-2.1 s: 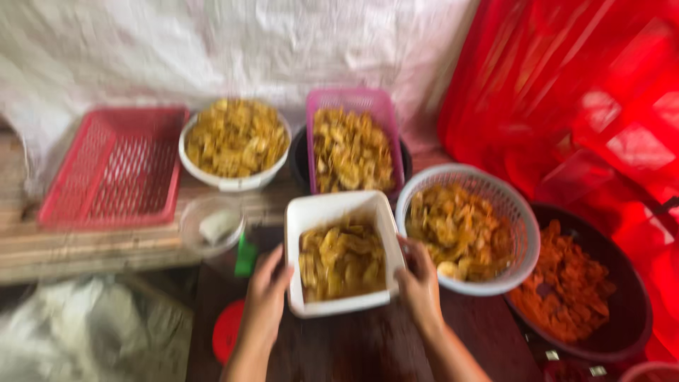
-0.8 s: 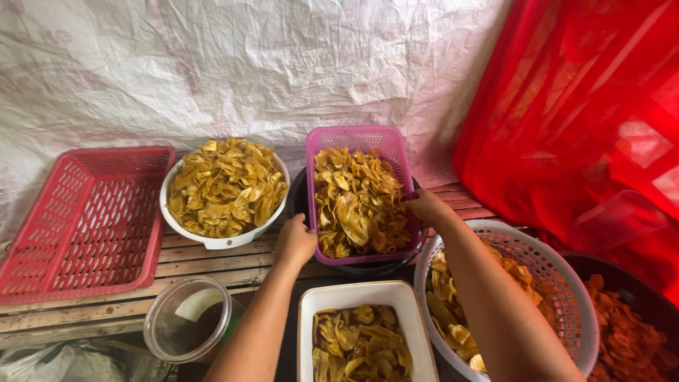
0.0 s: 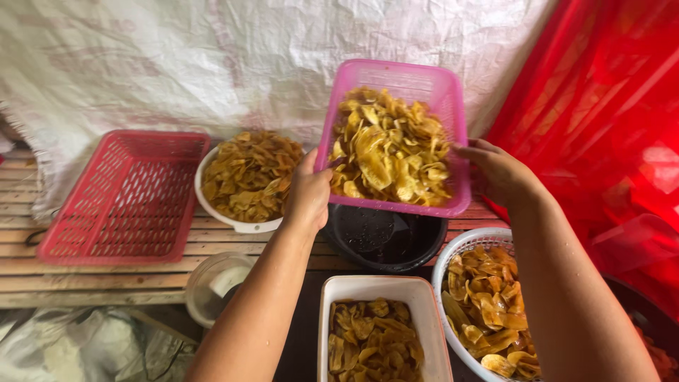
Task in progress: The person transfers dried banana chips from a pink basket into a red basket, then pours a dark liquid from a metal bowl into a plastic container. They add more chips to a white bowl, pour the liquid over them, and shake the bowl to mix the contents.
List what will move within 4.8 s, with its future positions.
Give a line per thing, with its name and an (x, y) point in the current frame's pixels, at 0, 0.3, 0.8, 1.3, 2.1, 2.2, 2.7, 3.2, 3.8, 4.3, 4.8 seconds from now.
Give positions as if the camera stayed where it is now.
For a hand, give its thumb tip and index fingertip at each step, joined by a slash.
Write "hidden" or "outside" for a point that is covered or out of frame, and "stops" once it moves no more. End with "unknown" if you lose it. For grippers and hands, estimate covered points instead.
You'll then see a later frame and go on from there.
pink plastic basket: (395, 138) (407, 152) (416, 141) (425, 136) (511, 127) (506, 135) (464, 170) (456, 170) (474, 183) (499, 196) (449, 280)
red plastic basket: (127, 196) (127, 196) (135, 199) (87, 151) (382, 212) (393, 230) (398, 267) (393, 273) (393, 271) (389, 273) (381, 295)
left hand: (331, 172)/(330, 147) (324, 157)/(325, 142) (137, 242)/(135, 238) (68, 219)/(61, 208) (296, 202)/(298, 187) (308, 208)/(314, 199) (308, 226)/(316, 207) (306, 238)/(309, 217) (304, 241)/(308, 219) (308, 244)/(312, 218) (309, 246)/(307, 219)
right hand: (459, 148)/(452, 147) (471, 141)/(442, 146) (468, 152)/(446, 143) (473, 153)/(451, 143) (554, 172)/(553, 147) (545, 189)/(548, 158) (506, 221)/(517, 188) (492, 236)/(524, 190) (528, 266)/(559, 216) (541, 293)/(602, 249) (533, 310)/(576, 272)

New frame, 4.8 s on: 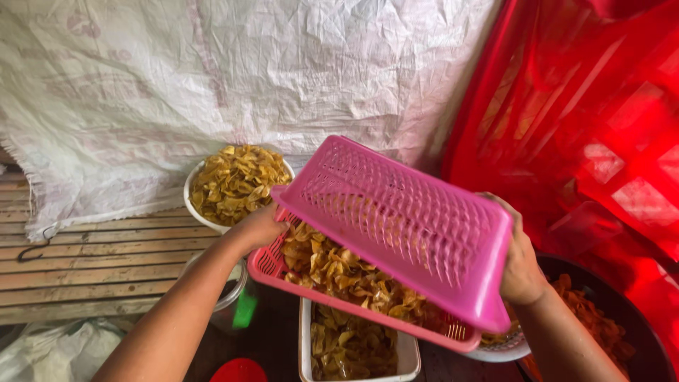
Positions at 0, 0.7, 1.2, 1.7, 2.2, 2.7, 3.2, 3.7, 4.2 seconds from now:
pink plastic basket: (395, 225) (526, 104) (483, 62) (389, 124) (346, 168) (350, 174) (348, 169) (350, 176) (350, 176)
red plastic basket: (359, 271) (368, 199) (292, 148) (130, 148) (92, 208) (123, 210) (134, 195) (128, 208) (128, 208)
light blue round colander: (499, 342) (499, 342) (499, 342) (499, 342) (499, 342) (499, 342) (499, 342) (499, 342) (436, 254)
left hand: (290, 224)/(287, 203) (275, 199)/(284, 190) (207, 177)/(214, 170) (65, 208)/(63, 199) (83, 259)/(70, 255) (124, 255)/(113, 254) (140, 238)/(130, 238) (112, 210)/(96, 212) (286, 171)/(261, 158)
right hand: (462, 245)/(478, 205) (532, 193)/(566, 156) (498, 104)/(532, 83) (416, 154)/(429, 136) (376, 170)/(381, 161) (382, 190)/(388, 172) (380, 186)/(387, 172) (416, 176)/(429, 155) (507, 277)/(513, 273)

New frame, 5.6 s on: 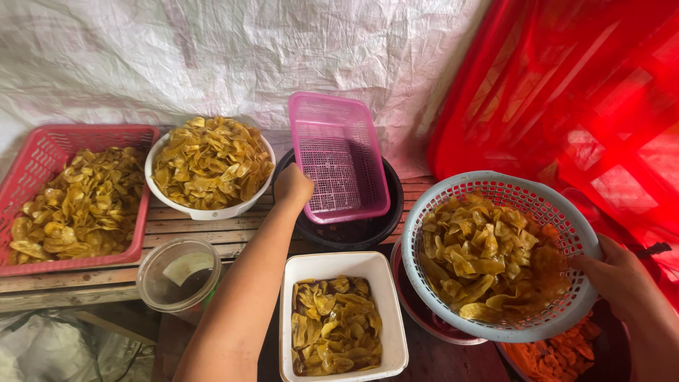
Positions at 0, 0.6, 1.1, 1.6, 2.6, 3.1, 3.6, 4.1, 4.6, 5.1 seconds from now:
pink plastic basket: (338, 158) (339, 179) (335, 177) (336, 176) (327, 179) (341, 179) (340, 177) (346, 178) stops
light blue round colander: (501, 256) (509, 266) (510, 265) (507, 264) (400, 152) (365, 140) (372, 105) (389, 112) (462, 168) (408, 142)
left hand: (306, 176)/(298, 175) (304, 193)/(298, 192) (302, 195)/(286, 182) (303, 194)/(289, 181) (305, 194)/(295, 181) (310, 193)/(302, 187) (308, 195)/(293, 175) stops
right hand: (571, 257)/(572, 243) (583, 269)/(589, 253) (580, 267)/(587, 252) (579, 262)/(585, 248) (440, 130)/(447, 111) (384, 118)/(388, 94) (374, 116)/(368, 76) (420, 140)/(413, 108) (497, 205)/(517, 175) (451, 187)/(465, 158)

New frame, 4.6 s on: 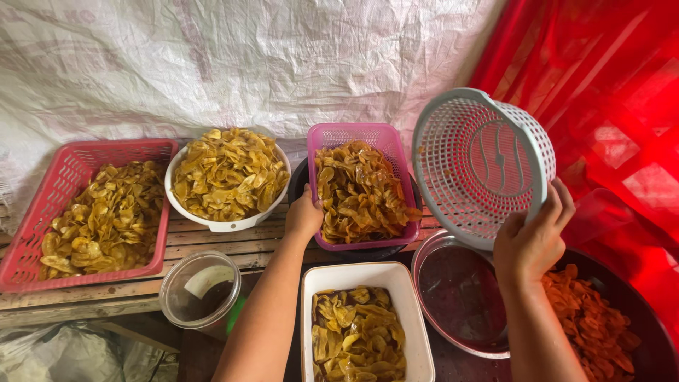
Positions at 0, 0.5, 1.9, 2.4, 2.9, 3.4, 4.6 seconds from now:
pink plastic basket: (363, 187) (362, 189) (376, 272) stops
light blue round colander: (483, 170) (425, 145) (408, 161) (248, 135) (91, 155) (25, 198) (84, 244)
metal bowl: (470, 295) (470, 295) (470, 295) (493, 324) (537, 324) (469, 287) (269, 300)
left hand: (320, 201)/(307, 183) (322, 201)/(308, 183) (344, 202)/(340, 183) (190, 222)/(180, 182) (44, 265)/(16, 216) (63, 300)/(8, 293) (130, 318)/(93, 323)
right hand: (525, 212)/(547, 180) (474, 192)/(488, 162) (541, 256)/(522, 240) (516, 354)/(509, 346) (570, 347)/(563, 328) (533, 279)/(525, 273) (377, 259)/(368, 246)

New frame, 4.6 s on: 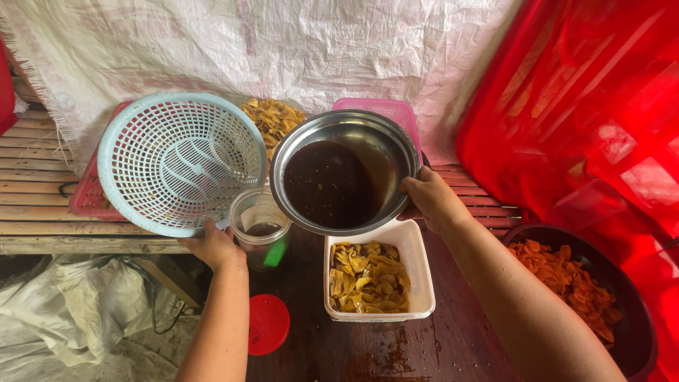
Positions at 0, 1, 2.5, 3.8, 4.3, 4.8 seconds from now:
light blue round colander: (182, 163) (157, 118) (119, 158) (113, 165) (102, 164) (154, 107)
metal bowl: (345, 172) (318, 153) (301, 122) (220, 158) (225, 161) (388, 165)
left hand: (210, 222)/(181, 224) (183, 186)/(149, 185) (148, 223)/(120, 222) (145, 227)/(117, 228) (131, 232)/(99, 235) (169, 207)/(116, 192)
right hand: (403, 184)/(396, 176) (371, 159)/(368, 149) (364, 131)/(362, 113) (315, 194)/(294, 144) (321, 198)/(299, 150) (419, 203)/(417, 195)

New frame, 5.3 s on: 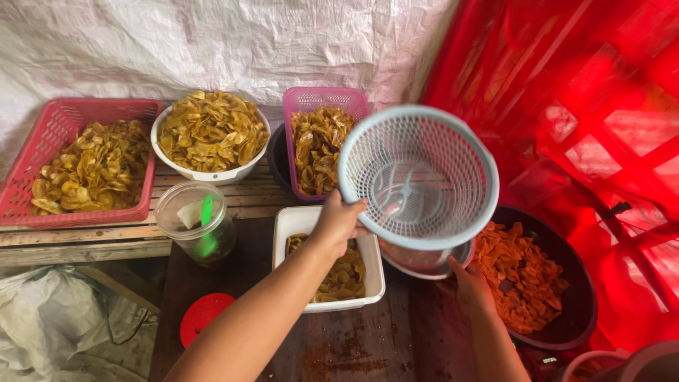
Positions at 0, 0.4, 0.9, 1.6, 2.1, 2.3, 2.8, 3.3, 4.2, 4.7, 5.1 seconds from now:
white square plastic cracker tub: (330, 263) (330, 263) (334, 256) (375, 207) (470, 179) (469, 179) (487, 198) (497, 201) (508, 197) (510, 196) (444, 188)
light blue round colander: (418, 177) (453, 207) (436, 221) (436, 221) (428, 232) (430, 232) (432, 232) (434, 235) (440, 223) (437, 228) (448, 274)
metal bowl: (426, 253) (433, 285) stops
left hand: (367, 199)/(361, 187) (411, 209)/(404, 202) (290, 259)/(281, 231) (307, 228)/(296, 197) (384, 234)/(366, 216) (384, 233)/(372, 215) (383, 230)/(372, 212) (382, 231)/(374, 213) (384, 230)/(375, 210) (386, 227)/(374, 204) (352, 219)/(336, 190)
right hand: (453, 261)/(449, 259) (498, 247)/(506, 236) (490, 262)/(515, 254) (443, 225)/(448, 185) (479, 220)/(471, 190) (482, 220)/(468, 198) (508, 244)/(500, 226) (517, 250)/(503, 232) (530, 249)/(514, 229) (545, 245)/(538, 218) (495, 235)/(515, 195)

